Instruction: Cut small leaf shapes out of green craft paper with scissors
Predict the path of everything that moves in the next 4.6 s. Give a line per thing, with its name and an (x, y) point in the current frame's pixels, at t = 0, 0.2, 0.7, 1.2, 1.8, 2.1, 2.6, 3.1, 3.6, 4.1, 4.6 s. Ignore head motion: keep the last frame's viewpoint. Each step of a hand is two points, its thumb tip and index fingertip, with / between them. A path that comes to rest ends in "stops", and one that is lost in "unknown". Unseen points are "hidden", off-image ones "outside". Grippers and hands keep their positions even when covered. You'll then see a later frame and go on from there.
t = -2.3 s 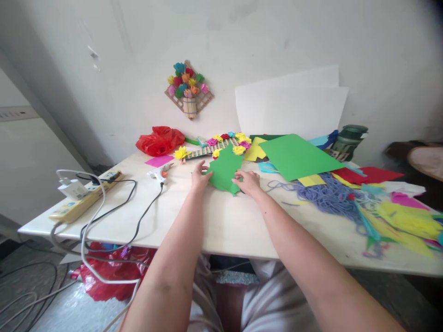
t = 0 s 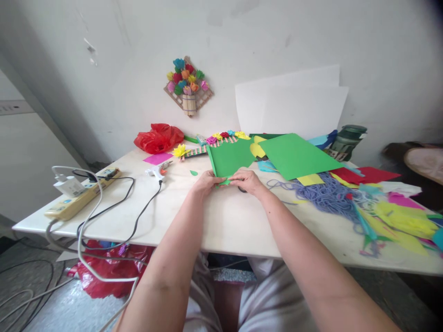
left hand: (227, 179)/(227, 178) (227, 179)/(227, 178) (227, 178)/(229, 177) (229, 179)/(230, 176) (226, 175)/(228, 173) (227, 176)/(229, 175) (228, 175)/(230, 177) (229, 173)/(232, 176) (230, 175)/(231, 180) (229, 175)/(230, 181) (227, 169)/(229, 179)
right hand: (229, 182)/(227, 180) (229, 180)/(228, 180) (232, 176)/(235, 179) (232, 176)/(235, 177) (233, 175)/(238, 177) stops

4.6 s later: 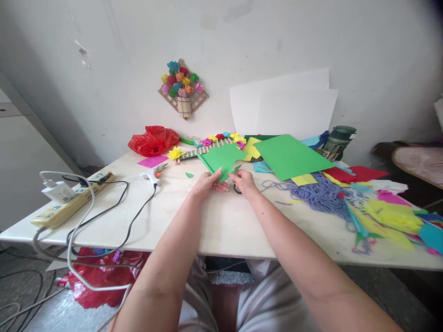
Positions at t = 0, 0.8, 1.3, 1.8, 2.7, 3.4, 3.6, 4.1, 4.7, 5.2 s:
left hand: (222, 171)/(225, 181) (217, 171)/(215, 174) (217, 174)/(216, 174) (217, 173)/(218, 171) stops

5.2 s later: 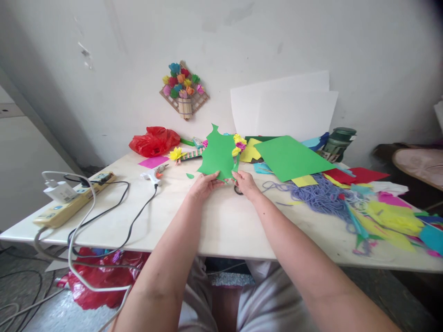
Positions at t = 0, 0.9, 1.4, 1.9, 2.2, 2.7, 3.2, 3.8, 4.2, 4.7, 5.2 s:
green paper sheet with cut edges: (218, 154) (220, 155) (218, 162) (221, 163) (225, 154) (215, 163) (214, 161) (210, 159) (208, 158) (206, 161) (209, 161)
left hand: (220, 174)/(221, 172) (219, 172)/(220, 176) (217, 168)/(217, 171) (220, 169)/(219, 171) (223, 171)/(224, 175) (217, 170)/(215, 174) (213, 170)/(212, 172) (208, 167)/(206, 171) (206, 166)/(204, 169) (201, 167)/(202, 167) (205, 168)/(206, 167)
right hand: (231, 171)/(234, 180) (234, 169)/(236, 177) (238, 166)/(233, 176) (225, 177)/(226, 182) (228, 175)/(230, 180) (236, 179)/(235, 180) (241, 188)/(240, 184) (238, 189)/(237, 183) (230, 190)/(231, 188) (234, 191)/(235, 188) (227, 185)/(231, 187)

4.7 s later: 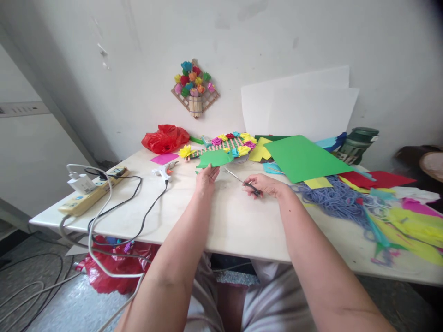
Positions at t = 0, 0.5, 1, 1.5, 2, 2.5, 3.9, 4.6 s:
green paper sheet with cut edges: (215, 159) (219, 158) (224, 159) stops
left hand: (211, 164)/(211, 164) (214, 165)/(215, 164) (219, 167)/(219, 166) (221, 167)/(221, 167) (222, 167)/(221, 167) (221, 167)/(221, 167) (219, 167)/(218, 168) (217, 166)/(216, 168)
right hand: (243, 189)/(244, 187) (237, 183)/(241, 186) (234, 182)/(239, 186) (233, 180)/(238, 186) (233, 179)/(237, 185) (233, 179)/(237, 184) (232, 183)/(237, 186) (233, 186)/(240, 189)

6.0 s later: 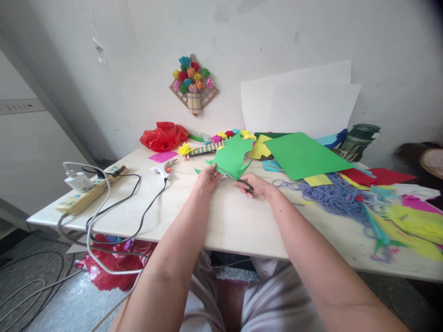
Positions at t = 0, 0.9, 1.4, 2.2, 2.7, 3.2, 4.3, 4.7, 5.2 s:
green paper sheet with cut edges: (232, 156) (232, 156) (233, 157) (235, 153) (238, 154) (237, 152) (241, 158) (240, 157) (234, 151)

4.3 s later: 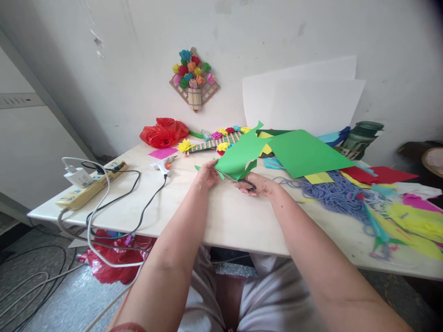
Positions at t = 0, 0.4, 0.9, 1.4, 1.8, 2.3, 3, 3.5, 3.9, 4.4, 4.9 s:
green paper sheet with cut edges: (242, 155) (240, 154) (234, 148) (237, 148) (236, 149) (235, 149) (237, 150) (235, 149) (238, 151) (226, 144) (228, 151)
left hand: (217, 161)/(220, 160) (217, 161)/(219, 160) (216, 160)/(218, 158) (216, 160)/(220, 159) (216, 160)/(220, 159) (217, 161)/(219, 159) (217, 161)/(220, 158) (218, 161)/(221, 159) (218, 158)/(220, 159) (208, 154)/(212, 155) (212, 156)/(217, 155)
right hand: (235, 188)/(240, 188) (235, 188)/(240, 188) (233, 187)/(238, 188) (234, 188)/(238, 185) (235, 188)/(238, 185) (235, 189)/(241, 187) (234, 188)/(242, 187) (235, 187)/(241, 185) (233, 189)/(242, 186) (240, 182)/(245, 182) (245, 185)/(245, 182)

